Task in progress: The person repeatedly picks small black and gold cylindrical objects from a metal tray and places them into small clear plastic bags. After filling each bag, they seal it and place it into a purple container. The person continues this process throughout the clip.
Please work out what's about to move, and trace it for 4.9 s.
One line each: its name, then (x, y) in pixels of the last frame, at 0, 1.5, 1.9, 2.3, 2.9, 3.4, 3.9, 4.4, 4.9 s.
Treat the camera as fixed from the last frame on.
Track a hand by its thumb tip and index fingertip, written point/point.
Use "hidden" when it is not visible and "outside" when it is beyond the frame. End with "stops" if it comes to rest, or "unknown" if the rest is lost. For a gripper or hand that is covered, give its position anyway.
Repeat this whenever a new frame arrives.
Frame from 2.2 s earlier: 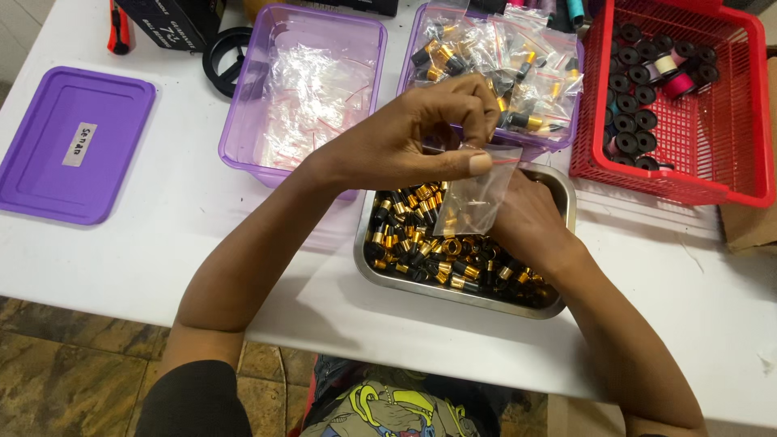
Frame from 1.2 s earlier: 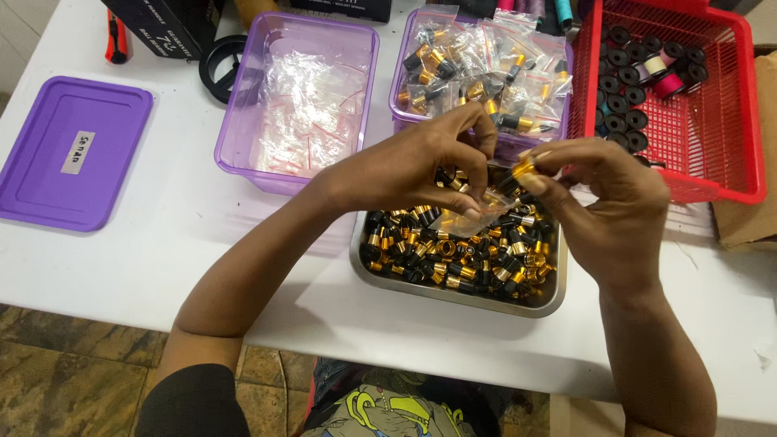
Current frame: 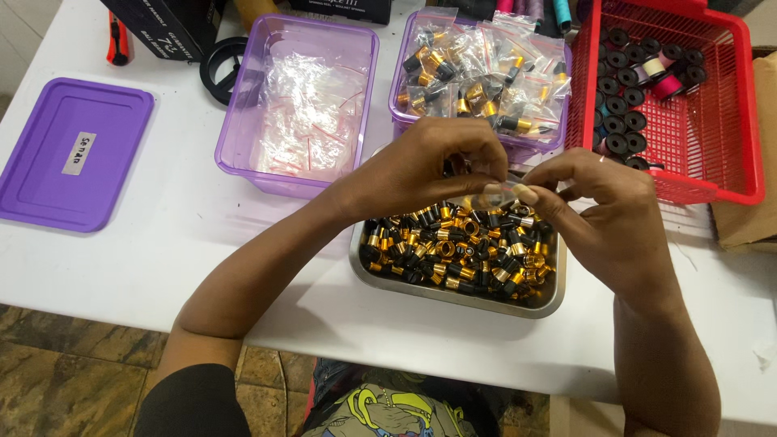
small clear zip bag: (495, 197) (504, 183) (507, 180) (511, 191) (509, 184) (505, 185) (497, 189) (492, 206) hidden
black and gold cylinder: (492, 199) (508, 190) (509, 186) (512, 194) (507, 188) (502, 188) (499, 190) (493, 209) hidden
left hand: (499, 192)/(500, 179) (510, 167)/(504, 165) (511, 165)/(507, 163) (517, 176)/(514, 172) (511, 169)/(505, 168) (508, 171)/(503, 166) (508, 167)/(502, 165) (510, 188)/(508, 183) (531, 254)/(544, 171)
right hand: (520, 192)/(529, 186) (527, 174)/(533, 175) (525, 174)/(530, 172) (515, 177)/(525, 178) (531, 179)/(535, 174) (530, 181)/(531, 181) (518, 179)/(523, 183) (511, 202)/(513, 205) (501, 202)/(478, 185)

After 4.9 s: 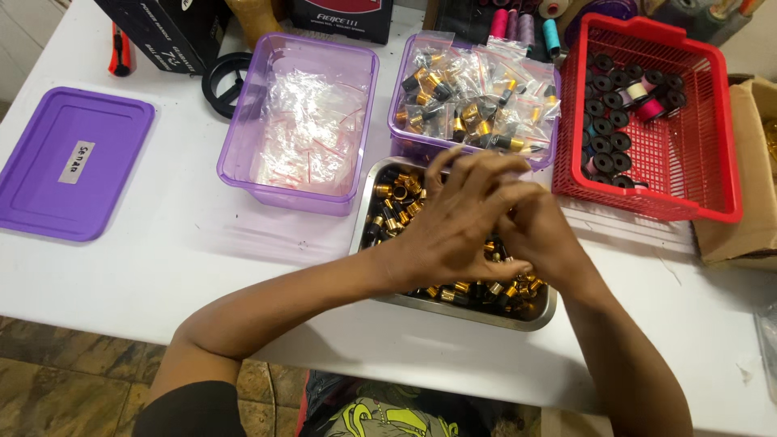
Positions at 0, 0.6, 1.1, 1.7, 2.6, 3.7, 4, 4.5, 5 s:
small clear zip bag: hidden hidden (539, 126) (493, 73) (485, 79) stops
black and gold cylinder: hidden hidden (535, 136) (482, 83) stops
small clear zip bag: hidden hidden hidden hidden hidden hidden hidden (277, 112) (483, 207)
left hand: (524, 268)/(536, 189) (521, 274)/(549, 205) (400, 86)/(389, 55) (289, 121)/(302, 103) (273, 134)/(275, 91) (249, 135)/(265, 87) (288, 153)/(304, 77) (284, 132)/(302, 61) (465, 230)/(508, 159)
right hand: (495, 217)/(473, 200) (493, 215)/(481, 187) (558, 91)/(565, 104) (489, 57)/(501, 47) (526, 124)/(534, 116) (505, 185)/(508, 158) (499, 196)/(498, 171) (497, 201)/(492, 179) (487, 210)/(493, 140)

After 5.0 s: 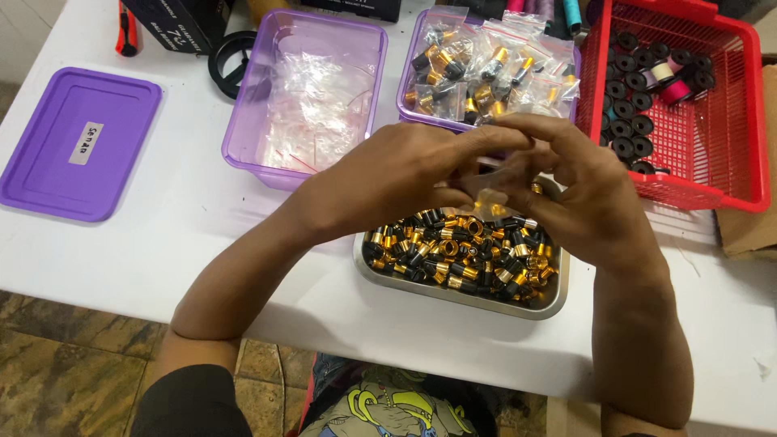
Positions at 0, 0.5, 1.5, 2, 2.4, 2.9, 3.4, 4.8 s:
small clear zip bag: (493, 192) (510, 158) (497, 212) (500, 222) (491, 220) (483, 235) (490, 195) (462, 157)
left hand: (473, 216)/(521, 140) (488, 150)/(488, 141) (505, 190)/(500, 178) (495, 194)/(494, 179) (497, 201)/(499, 190) (503, 221)/(494, 211) (511, 222)/(514, 172) (482, 181)/(483, 144)
right hand: (497, 196)/(506, 121) (523, 183)/(535, 128) (508, 205)/(517, 189) (504, 200)/(518, 189) (510, 213)/(520, 198) (516, 212)/(517, 206) (510, 192)/(523, 190) (518, 181)/(507, 176)

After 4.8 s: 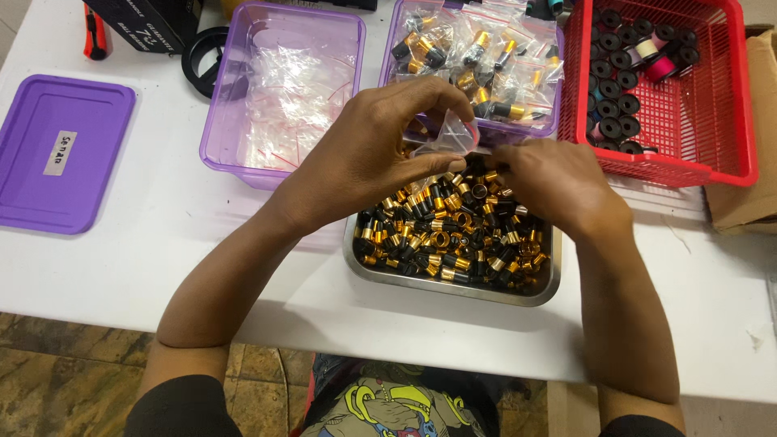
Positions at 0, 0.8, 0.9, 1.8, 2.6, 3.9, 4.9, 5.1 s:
small clear zip bag: (444, 146) (445, 152) (445, 150) (446, 148) (449, 152) (445, 156) (449, 159) (451, 160)
left hand: (466, 169)/(464, 131) (460, 180)/(465, 138) (460, 177)/(465, 135) (462, 181)/(463, 134) (458, 183)/(466, 138) (455, 184)/(462, 137) stops
right hand: (506, 167)/(495, 162) (472, 184)/(465, 189) (475, 198)/(438, 198) (484, 176)/(490, 188) (471, 195)/(452, 172) (415, 248)/(395, 235) (498, 216)/(475, 194) (497, 217)/(454, 209)

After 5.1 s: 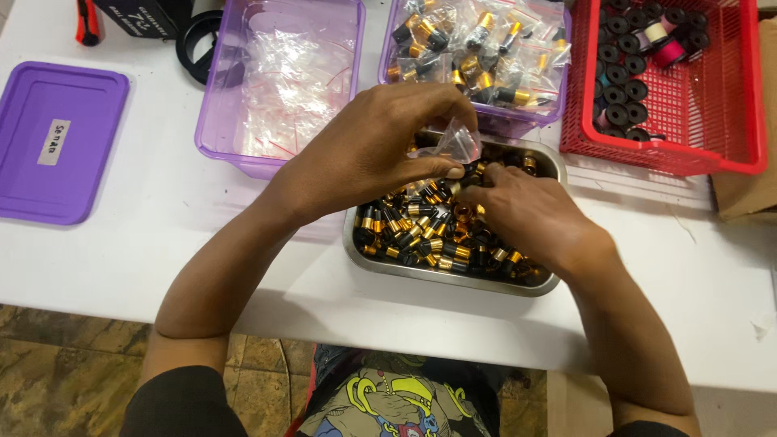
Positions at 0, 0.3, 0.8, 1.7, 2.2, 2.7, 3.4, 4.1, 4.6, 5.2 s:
small clear zip bag: (453, 147) (454, 147) (453, 148) (456, 152) (472, 161) (481, 172) (501, 165) (494, 148) (492, 157) (488, 156)
black and gold cylinder: hidden hidden hidden (489, 171) (507, 152) (489, 174) (491, 181) (490, 162) stops
left hand: (457, 177)/(468, 131) (461, 177)/(467, 131) (459, 180)/(469, 131) (463, 187)/(472, 131) (476, 200)/(497, 124) (488, 202)/(509, 120) (494, 170)/(496, 158) (490, 144)/(471, 155) (493, 156)/(491, 153) (493, 137)/(489, 133)
right hand: (499, 207)/(455, 198) (483, 191)/(478, 172) (488, 194)/(471, 185) (482, 186)/(473, 162) (512, 156)/(515, 138) (494, 205)/(492, 164) (522, 165)/(523, 154) (525, 133)/(530, 139) (512, 143)/(520, 140) (511, 141)/(515, 142)

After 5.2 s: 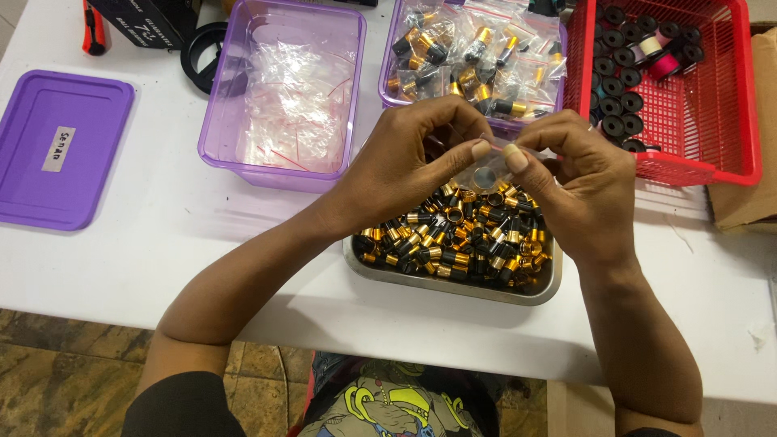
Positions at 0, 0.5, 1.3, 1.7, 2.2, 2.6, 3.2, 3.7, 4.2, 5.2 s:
small clear zip bag: (487, 168) (485, 178) (492, 178) (491, 150) (493, 149) (486, 154) (485, 164) (486, 159) (483, 151) (549, 37)
black and gold cylinder: (484, 177) (487, 184) (493, 183) (485, 164) (486, 159) (480, 162) (488, 169) (484, 167) (478, 166) (549, 58)
left hand: (491, 150)/(487, 145) (493, 156)/(489, 152) (500, 156)/(495, 152) (487, 129)/(480, 134) (488, 134)/(489, 135) (487, 132)/(491, 133) (488, 138)/(488, 142) (488, 138)/(485, 143) (479, 118)/(477, 129) (244, 43)/(246, 93)
right hand: (509, 153)/(512, 154) (501, 152)/(508, 163) (504, 151)/(508, 158) (523, 139)/(523, 146) (526, 135)/(523, 140) (515, 138)/(509, 137) (504, 142)/(505, 147) (512, 144)/(514, 154) (516, 136)/(516, 140) (571, 12)/(584, 6)

